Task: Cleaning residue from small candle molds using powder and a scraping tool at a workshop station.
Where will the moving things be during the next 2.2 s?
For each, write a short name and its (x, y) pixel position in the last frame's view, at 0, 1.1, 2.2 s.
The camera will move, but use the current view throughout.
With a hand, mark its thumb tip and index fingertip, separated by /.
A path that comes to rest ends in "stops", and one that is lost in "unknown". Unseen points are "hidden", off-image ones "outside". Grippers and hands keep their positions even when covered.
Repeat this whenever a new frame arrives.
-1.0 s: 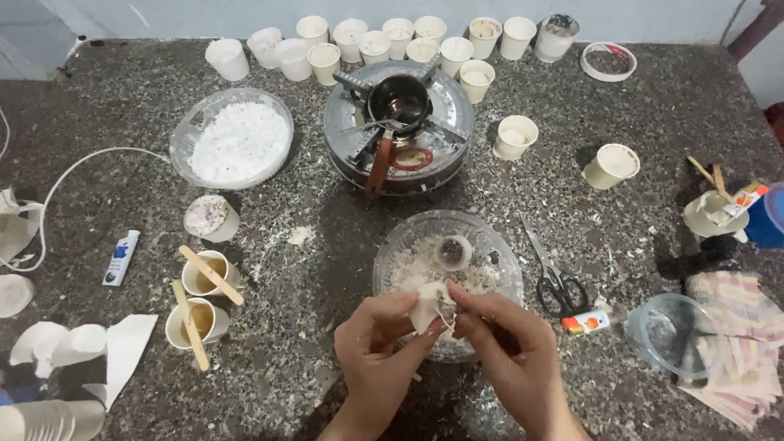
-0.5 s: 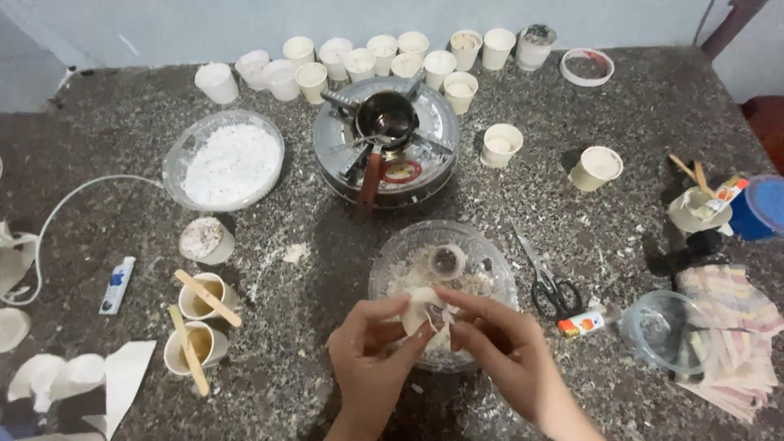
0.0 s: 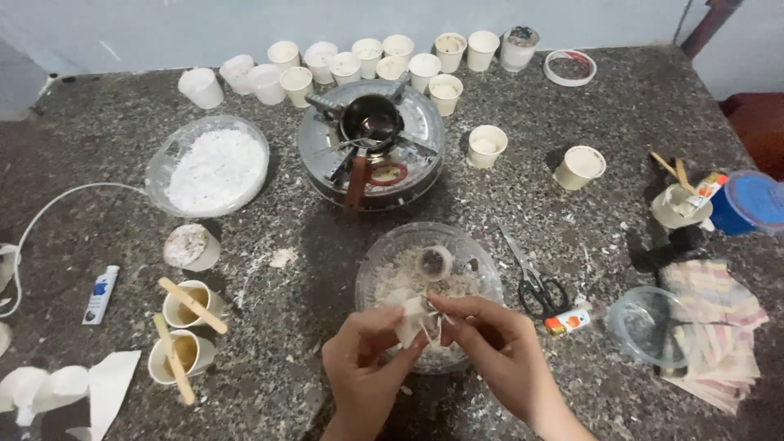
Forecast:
left hand: (422, 336)/(402, 319) (409, 338)/(400, 323) (421, 331)/(422, 312)
right hand: (450, 323)/(431, 303) (436, 333)/(414, 286) (450, 321)/(430, 305)

